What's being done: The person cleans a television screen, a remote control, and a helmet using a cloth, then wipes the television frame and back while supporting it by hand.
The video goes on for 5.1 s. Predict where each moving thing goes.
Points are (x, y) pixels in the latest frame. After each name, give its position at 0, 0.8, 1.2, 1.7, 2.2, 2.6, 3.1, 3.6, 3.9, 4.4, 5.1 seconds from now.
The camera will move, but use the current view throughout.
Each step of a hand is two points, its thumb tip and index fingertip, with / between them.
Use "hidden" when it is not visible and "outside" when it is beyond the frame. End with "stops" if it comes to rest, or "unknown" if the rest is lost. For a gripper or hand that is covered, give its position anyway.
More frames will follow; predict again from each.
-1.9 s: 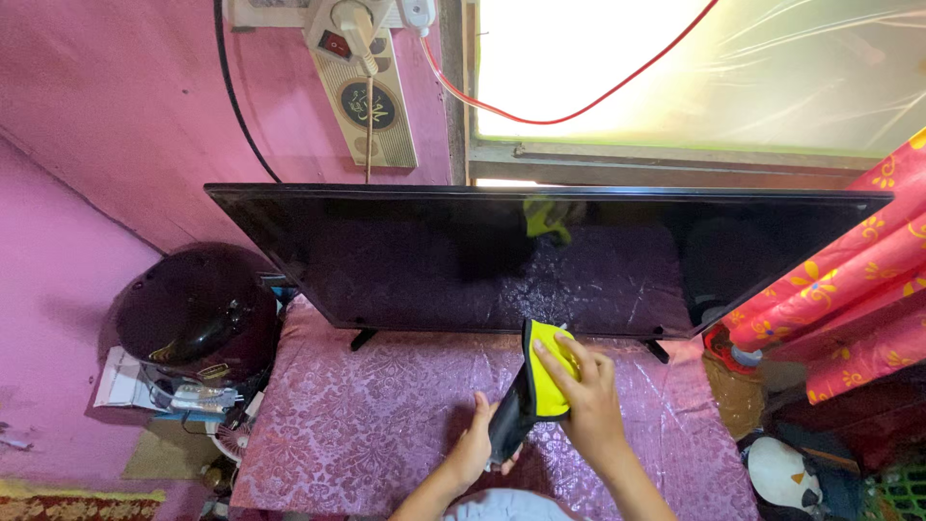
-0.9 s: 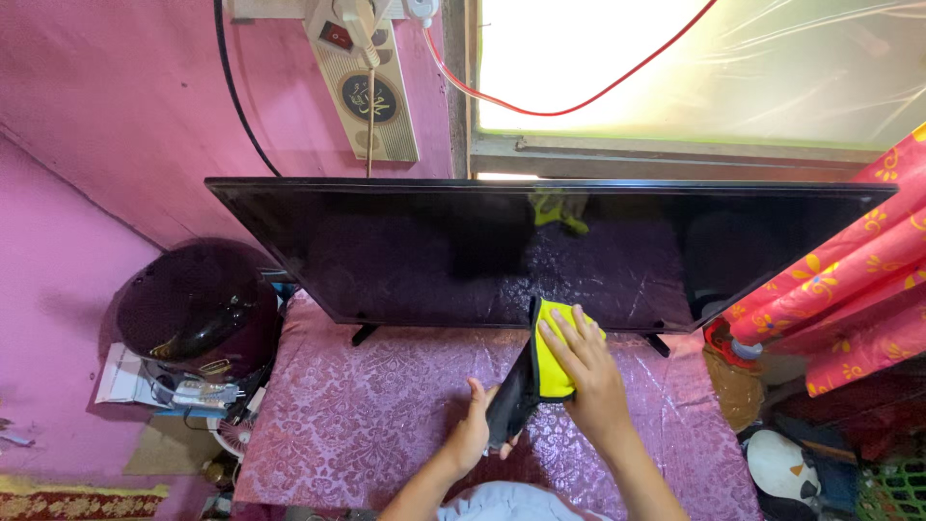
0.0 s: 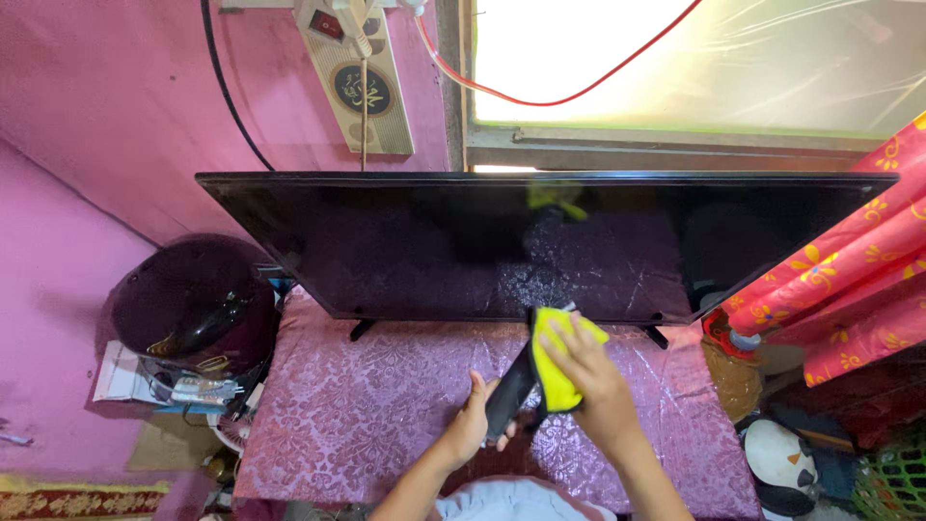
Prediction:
black remote control: (525, 373) (512, 349) (510, 372) (502, 372) (497, 348) (503, 349) (509, 368) (514, 364) (517, 377) (513, 375) (522, 374)
yellow cloth with black trim: (561, 359) (593, 377) (539, 370) (532, 370) (513, 392) (528, 377) (507, 411) (501, 421) (552, 344) (547, 350) (517, 420)
left hand: (471, 373)/(521, 392) (515, 395)/(512, 373) (515, 424)/(499, 377) (518, 433)/(502, 362) (503, 399)/(481, 341) (506, 400)/(484, 352) (465, 384)/(493, 373) (452, 371)/(496, 363) (460, 373)/(507, 365) (451, 374)/(500, 360) (448, 382)/(502, 368)
right hand: (563, 381)/(545, 338) (592, 381)/(582, 340) (537, 391)/(529, 349) (546, 390)/(527, 350) (534, 411)/(509, 366) (545, 392)/(516, 356) (528, 428)/(501, 386) (514, 438)/(481, 403) (557, 375)/(538, 329) (537, 379)/(519, 335) (519, 436)/(493, 409)

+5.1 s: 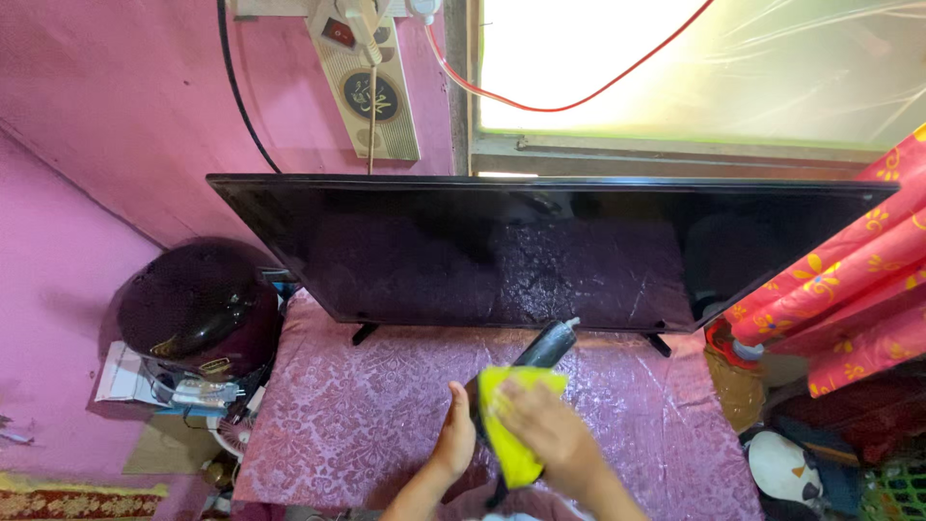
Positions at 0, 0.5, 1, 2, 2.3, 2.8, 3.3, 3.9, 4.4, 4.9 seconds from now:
black remote control: (524, 376) (521, 374) (515, 365) (526, 374) (531, 380) (532, 390) (529, 390) (522, 397) (541, 401) (529, 411)
yellow cloth with black trim: (518, 421) (521, 421) (520, 398) (530, 394) (526, 395) (530, 404) (537, 391) (517, 420) (570, 375) (579, 366)
left hand: (450, 383)/(504, 371) (447, 375)/(504, 373) (454, 367)/(496, 375) (478, 377)/(505, 373) (489, 383)/(514, 378) (489, 394)/(511, 386) (483, 395)/(509, 389) (473, 399)/(489, 385) (516, 439)/(521, 413) (530, 454)/(522, 418)
right hand: (521, 438)/(494, 411) (533, 432)/(503, 405) (526, 400)/(491, 381) (505, 424)/(495, 388) (503, 421)/(497, 383) (518, 428)/(504, 388) (530, 416)/(513, 374) (518, 433)/(493, 395) (567, 366)/(561, 365) (566, 365)/(575, 342)

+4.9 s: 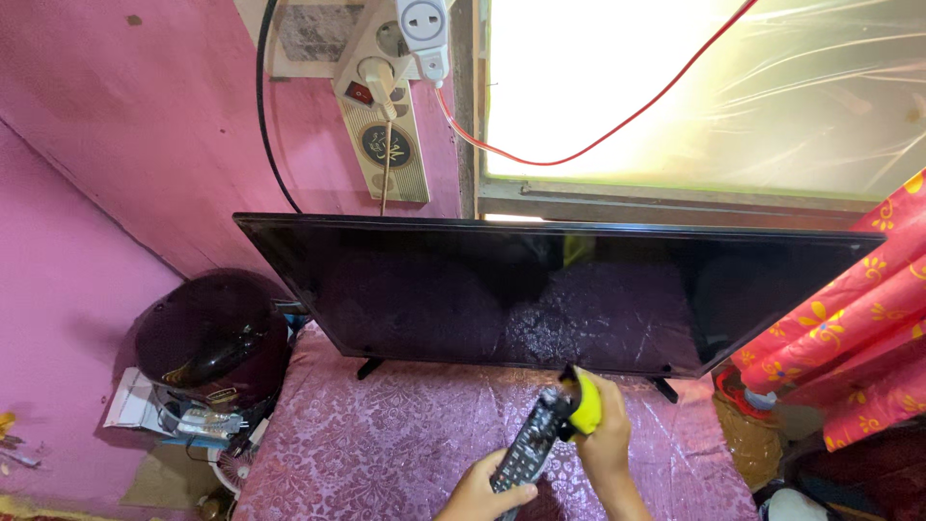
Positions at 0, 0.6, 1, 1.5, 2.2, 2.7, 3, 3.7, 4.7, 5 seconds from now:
black remote control: (532, 446) (517, 426) (511, 412) (521, 417) (524, 425) (524, 433) (520, 415) (519, 436) (526, 420) (523, 426)
yellow cloth with black trim: (583, 401) (554, 392) (557, 386) (560, 389) (547, 419) (552, 414) (525, 449) (561, 410) (532, 456) (570, 410)
left hand: (532, 490)/(526, 453) (464, 420)/(516, 426) (455, 417)/(505, 405) (463, 427)/(519, 419) (470, 424)/(522, 413) (465, 434)/(520, 422) (461, 424)/(510, 413) (477, 429)/(513, 424) (481, 411)/(512, 418) (472, 419)/(512, 418)
right hand: (570, 400)/(580, 378) (550, 402)/(543, 364) (550, 396)/(537, 366) (553, 392)/(539, 366) (536, 426)/(524, 398) (538, 434)/(528, 392) (527, 460)/(498, 437) (563, 426)/(552, 390) (535, 465)/(514, 429) (562, 426)/(542, 390)

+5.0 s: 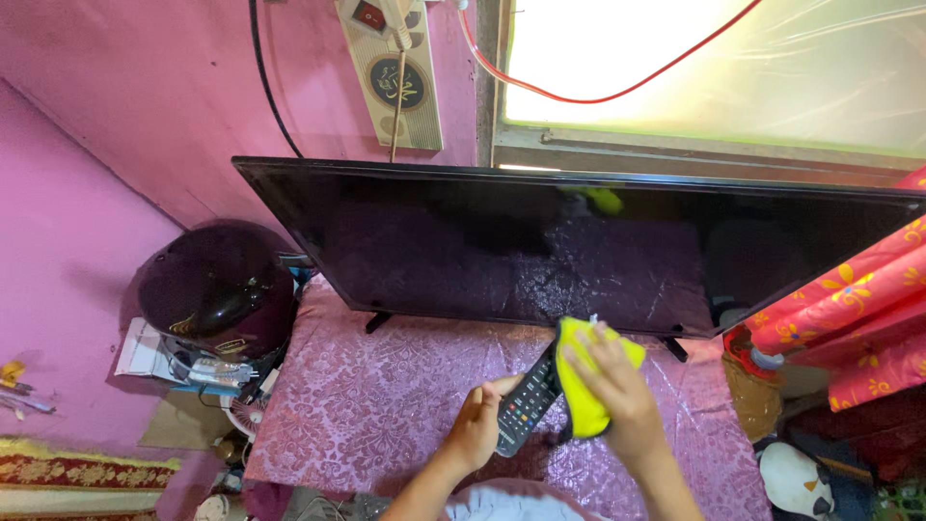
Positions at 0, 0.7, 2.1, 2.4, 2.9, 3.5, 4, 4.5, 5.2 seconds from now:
black remote control: (538, 389) (532, 383) (531, 388) (519, 383) (519, 375) (538, 397) (540, 403) (535, 371) (536, 388)
yellow cloth with black trim: (590, 375) (554, 396) (571, 361) (544, 371) (547, 396) (579, 380) (571, 365) (531, 414) (581, 361)
left hand: (487, 382)/(525, 381) (477, 374)/(520, 379) (474, 384)/(518, 384) (458, 374)/(506, 372) (457, 368)/(511, 372) (476, 374)/(538, 396) (517, 388)/(546, 416) (500, 386)/(523, 394) (506, 382)/(532, 417)
right hand: (581, 390)/(562, 354) (553, 408)/(529, 374) (568, 374)/(545, 340) (543, 379)/(516, 350) (541, 403)/(522, 379) (557, 386)/(552, 354) (562, 366)/(575, 344) (530, 411)/(517, 379) (577, 374)/(564, 342)

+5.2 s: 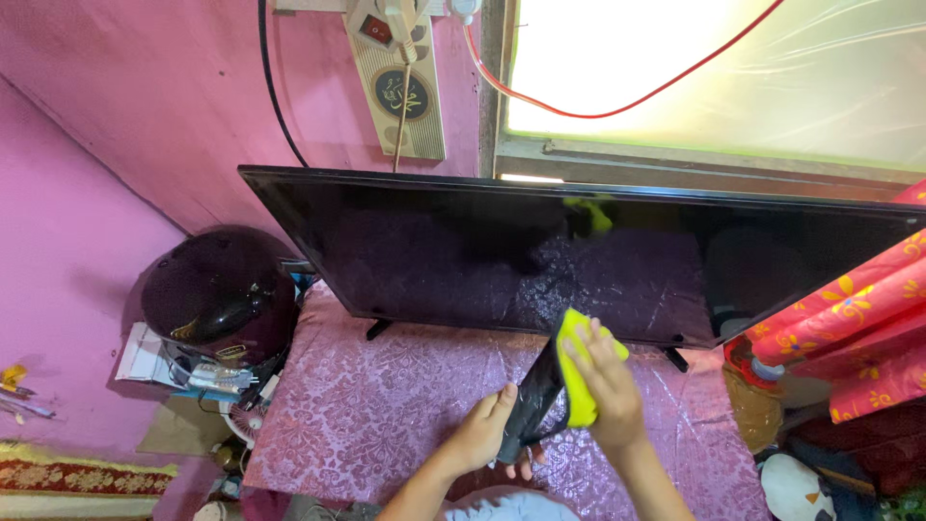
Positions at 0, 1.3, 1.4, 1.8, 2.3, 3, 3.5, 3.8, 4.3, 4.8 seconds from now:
black remote control: (537, 394) (533, 379) (539, 386) (541, 376) (547, 384) (517, 371) (523, 386) (549, 418) (554, 413) (583, 416)
yellow cloth with black trim: (582, 368) (563, 396) (591, 373) (560, 404) (562, 408) (535, 443) (537, 464) (583, 389) (582, 389) (601, 384)
left hand: (506, 388)/(532, 423) (496, 370)/(522, 414) (504, 375)/(530, 419) (505, 373)/(522, 407) (509, 396)/(526, 398) (482, 369)/(533, 380) (494, 379)/(538, 390) (518, 397)/(551, 442) (521, 403)/(544, 441) (555, 408)/(572, 440)
right hand: (577, 380)/(565, 348) (550, 408)/(541, 382) (576, 384)/(575, 353) (548, 418)/(536, 394) (553, 425)/(535, 393) (527, 460)/(516, 425) (535, 475)/(516, 445) (573, 399)/(572, 362) (577, 397)/(572, 361) (595, 399)/(601, 357)

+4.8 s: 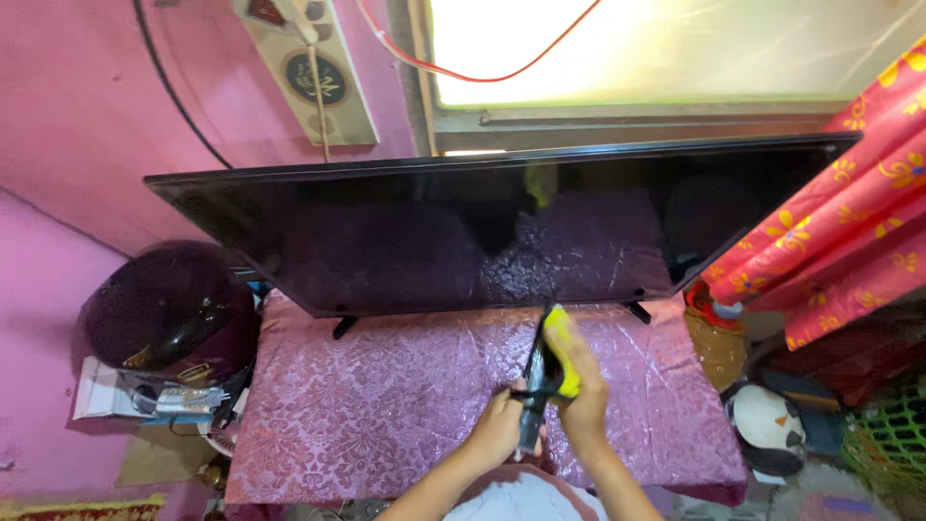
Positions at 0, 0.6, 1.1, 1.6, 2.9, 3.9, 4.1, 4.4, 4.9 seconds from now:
black remote control: (535, 388) (622, 368) (650, 384) (652, 382) (644, 346) stops
yellow cloth with black trim: (558, 353) (623, 443) (673, 460) (676, 470) (440, 394) (450, 367) (447, 370) (422, 384) (393, 383)
left hand: (520, 383)/(541, 412) (630, 402)/(606, 375) (653, 405)/(636, 398) (640, 399)/(634, 396) (337, 419)/(350, 409) (344, 385)/(354, 382) (338, 376)/(341, 373) (313, 394)/(301, 369) (313, 397)/(304, 372)
right hand: (554, 368)/(555, 328) (610, 440)/(634, 399) (669, 440)/(664, 433) (667, 440)/(668, 446) (441, 386)/(441, 385) (449, 355)/(448, 357) (447, 360)/(445, 360) (421, 370)/(424, 369) (392, 370)/(395, 371)

